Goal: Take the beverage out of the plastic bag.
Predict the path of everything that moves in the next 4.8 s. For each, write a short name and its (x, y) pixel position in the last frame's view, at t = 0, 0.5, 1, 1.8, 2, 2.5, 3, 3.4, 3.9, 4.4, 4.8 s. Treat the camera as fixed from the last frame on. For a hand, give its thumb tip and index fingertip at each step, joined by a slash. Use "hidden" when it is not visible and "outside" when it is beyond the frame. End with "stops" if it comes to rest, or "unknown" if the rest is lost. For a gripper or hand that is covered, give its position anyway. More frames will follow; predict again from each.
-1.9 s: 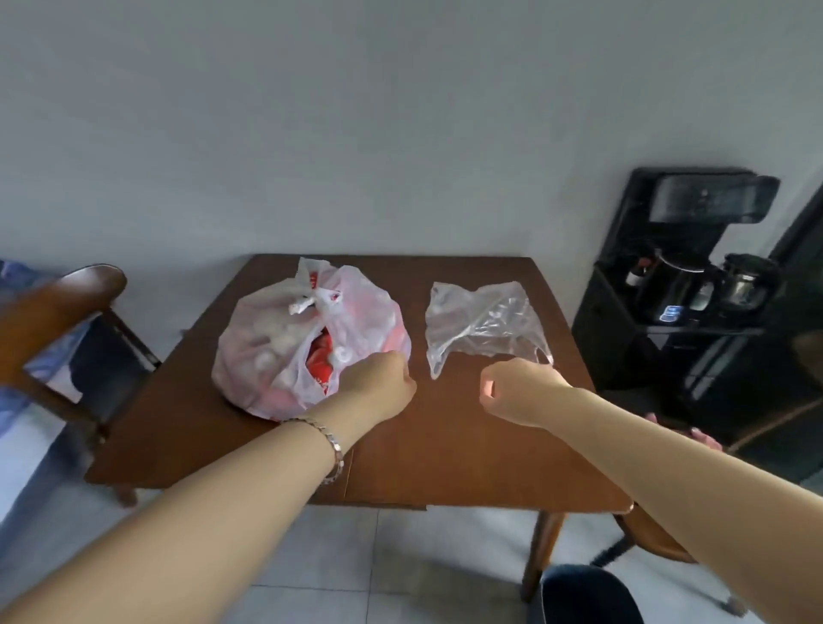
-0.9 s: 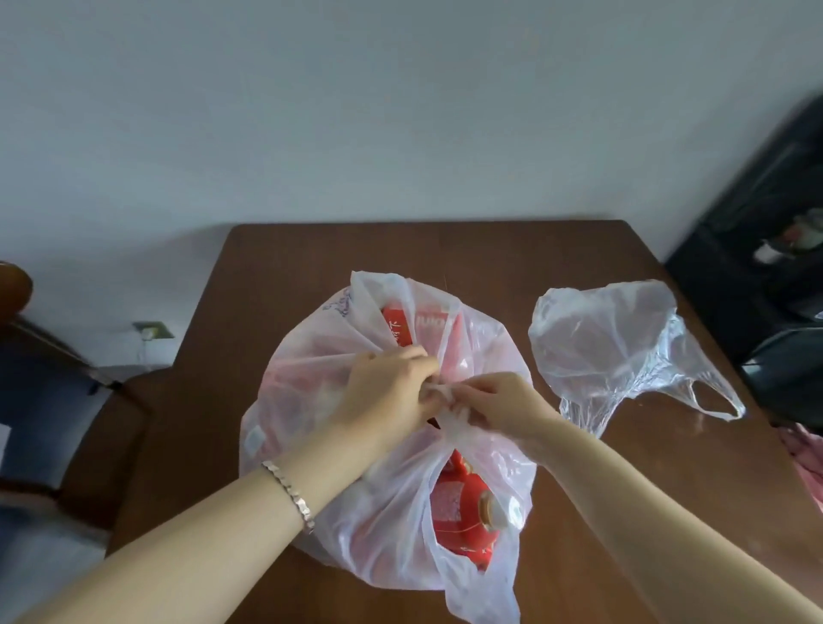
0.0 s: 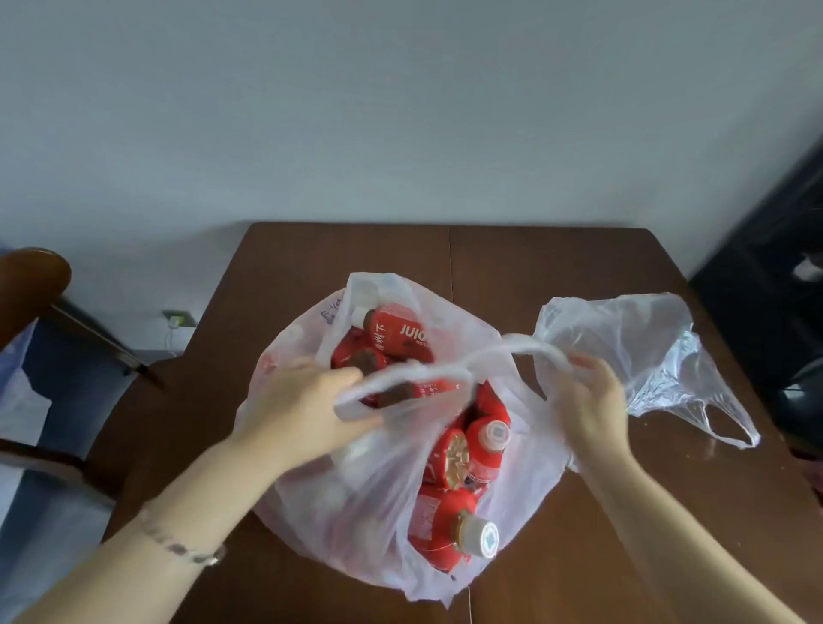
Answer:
large white plastic bag: (399, 444) (420, 456) (408, 452) (432, 423) stops
red juice bottle: hidden (431, 401) (432, 403) (529, 390) (535, 404) (540, 408) (501, 416) (476, 424) (445, 405) (475, 386) (765, 502)
red juice bottle: (399, 335) (399, 335) (399, 335) (422, 340) (423, 328) (428, 377) (417, 457) (392, 482) (360, 481) (381, 463) (556, 476)
red juice bottle: (486, 446) (486, 446) (486, 446) (486, 446) (486, 446) (486, 446) (485, 450) (485, 453) (485, 457) (557, 405) outside
left hand: (386, 420)/(351, 412) (395, 506)/(392, 529) (336, 401)/(284, 443) (403, 345)/(416, 314) (409, 356)/(407, 303) (424, 345)/(415, 341) (482, 419)/(472, 361) (477, 425)/(460, 392) (440, 411)/(412, 389) (490, 386)/(449, 368) outside/(770, 442)
right hand: (557, 374)/(555, 362) (470, 433)/(453, 407) (428, 395)/(423, 352) (548, 358)/(549, 362) (557, 373)/(550, 386) (563, 379)/(550, 398) (522, 394)/(486, 429) (493, 396)/(473, 442) (463, 444)/(483, 414) (530, 361)/(550, 358) outside

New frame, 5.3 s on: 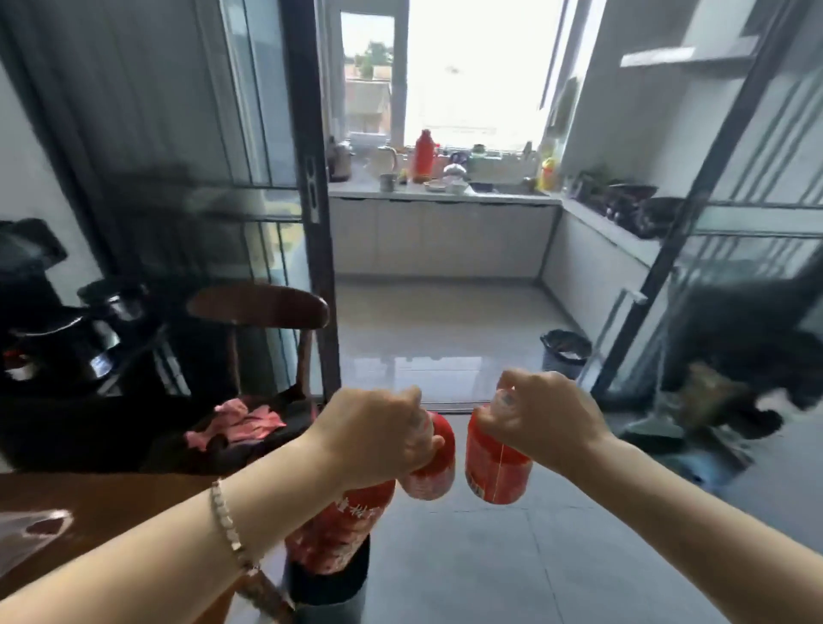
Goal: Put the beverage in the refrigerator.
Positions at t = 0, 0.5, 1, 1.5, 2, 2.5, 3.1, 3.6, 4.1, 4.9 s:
red juice bottle: (428, 459) (792, 332) outside outside outside outside outside outside outside outside
red juice bottle: (341, 515) (810, 302) outside outside outside outside outside outside outside outside
red juice bottle: (498, 453) outside outside outside outside outside outside outside outside outside
left hand: (441, 435)/(405, 410) (822, 309)/(777, 295) outside outside outside outside outside outside outside outside
right hand: (484, 399)/(500, 395) outside outside outside outside outside outside outside outside outside

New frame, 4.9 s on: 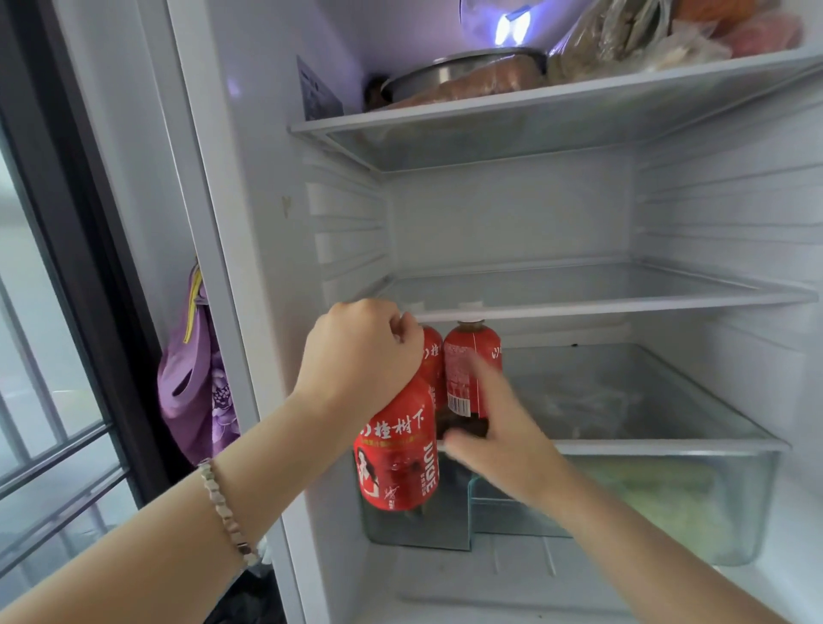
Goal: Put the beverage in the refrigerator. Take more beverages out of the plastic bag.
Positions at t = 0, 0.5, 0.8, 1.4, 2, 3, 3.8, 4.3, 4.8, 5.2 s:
red juice bottle: (472, 371) (472, 371) (475, 364) (454, 333) (452, 326) (493, 347) hidden hidden hidden hidden
red juice bottle: (396, 437) (564, 402) (532, 376) (495, 327) (494, 320) (543, 344) hidden hidden hidden hidden
red juice bottle: (428, 367) (416, 355) (418, 358) (411, 333) (413, 330) (446, 351) hidden hidden hidden hidden
left hand: (401, 308)/(381, 348) (478, 374)/(442, 321) (488, 373)/(392, 335) (428, 365)/(404, 319) (446, 368)/(428, 349) (293, 547)/(262, 597) unknown
right hand: (425, 433)/(432, 343) (513, 431)/(573, 369) (492, 395)/(547, 355) (485, 354)/(520, 337) (454, 368)/(458, 357) (365, 528)/(374, 534) unknown

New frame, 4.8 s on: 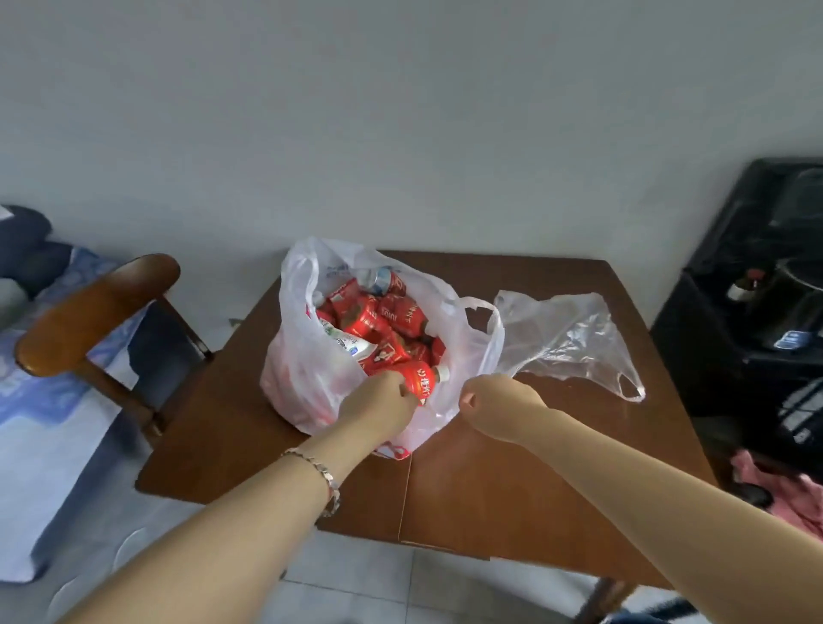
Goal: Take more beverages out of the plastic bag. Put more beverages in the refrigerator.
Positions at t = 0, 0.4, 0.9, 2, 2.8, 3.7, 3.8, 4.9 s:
red juice bottle: (414, 378) (414, 378) (403, 370) (428, 369) (495, 354) outside hidden hidden
red juice bottle: hidden (405, 337) (408, 349) (406, 330) (460, 310) outside hidden hidden
red juice bottle: (364, 319) (364, 319) (364, 319) (364, 319) (413, 294) outside outside hidden
left hand: (405, 389)/(403, 401) (397, 340)/(403, 329) (410, 357)/(411, 339) (394, 308)/(404, 316) (427, 298)/(413, 279) outside unknown
right hand: (465, 397)/(461, 402) (438, 369)/(419, 360) (421, 365)/(420, 353) (411, 330)/(423, 316) (464, 306)/(477, 295) outside unknown

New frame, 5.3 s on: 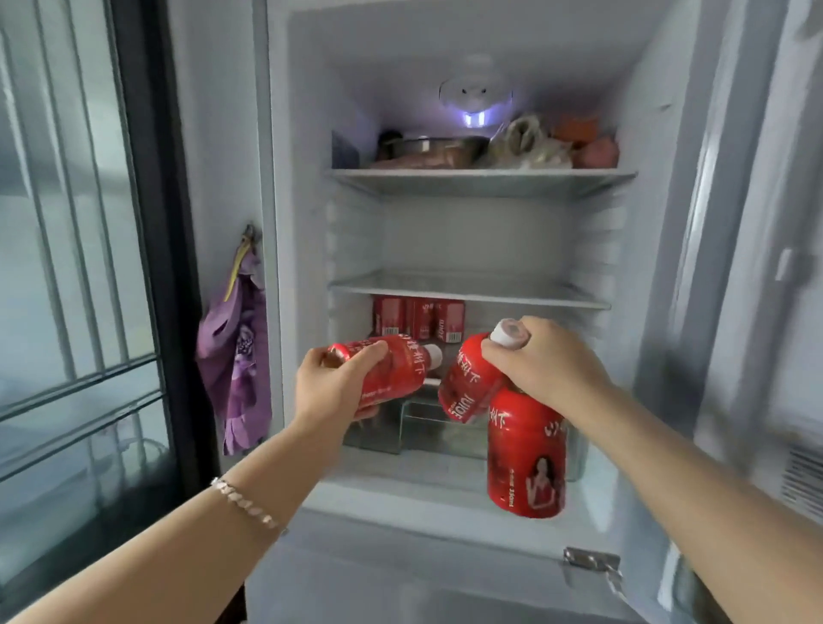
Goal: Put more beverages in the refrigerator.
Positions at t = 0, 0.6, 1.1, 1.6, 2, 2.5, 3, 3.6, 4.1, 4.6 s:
red juice bottle: (526, 448) (493, 391) (488, 393) (517, 352) (509, 359) (508, 348) stops
red juice bottle: (476, 374) (459, 333) (453, 329) (450, 325) (450, 325) (450, 325) (441, 328) (441, 335) (425, 328) (414, 319)
red juice bottle: (383, 368) (398, 335) (407, 340) (413, 339) (413, 339) (412, 340) (399, 340) (392, 324) (387, 323) (380, 312)
left hand: (386, 340)/(351, 344) (404, 324)/(378, 320) (421, 331)/(392, 320) (428, 335)/(400, 318) (427, 336)/(400, 319) (426, 335)/(397, 321) (413, 334)/(384, 323) (415, 319)/(398, 323) (402, 330)/(373, 312) (388, 339)/(386, 318)
right hand: (485, 339)/(509, 353) (467, 304)/(488, 318) (458, 307)/(478, 311) (505, 271)/(518, 286) (489, 303)/(530, 296) (477, 324)/(519, 313) (429, 319)/(456, 302) (426, 314)/(450, 304) (407, 301)/(426, 308) (408, 320)/(422, 315)

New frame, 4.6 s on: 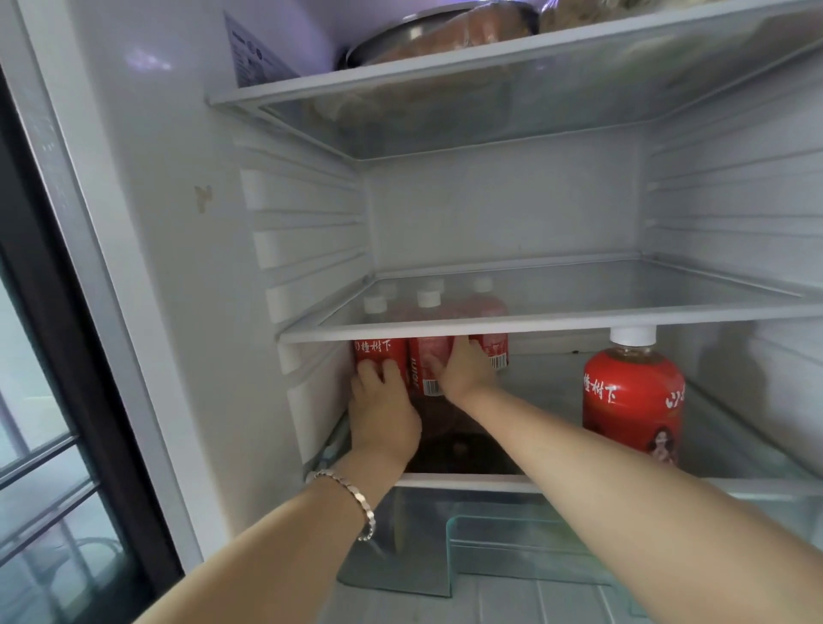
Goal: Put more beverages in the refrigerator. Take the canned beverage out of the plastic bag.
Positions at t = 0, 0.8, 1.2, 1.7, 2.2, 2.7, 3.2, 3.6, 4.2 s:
red juice bottle: (633, 401) (574, 378) (532, 333) (536, 329) (536, 329) hidden hidden hidden hidden
left hand: (399, 395)/(390, 359) (451, 395)/(444, 353) (446, 391)/(442, 348) (442, 390)/(441, 346) (397, 416)/(394, 416) unknown
right hand: (426, 355)/(445, 339) (533, 364)/(601, 345) (516, 331)/(534, 328) (531, 376)/(517, 379) (437, 442)/(423, 417) unknown

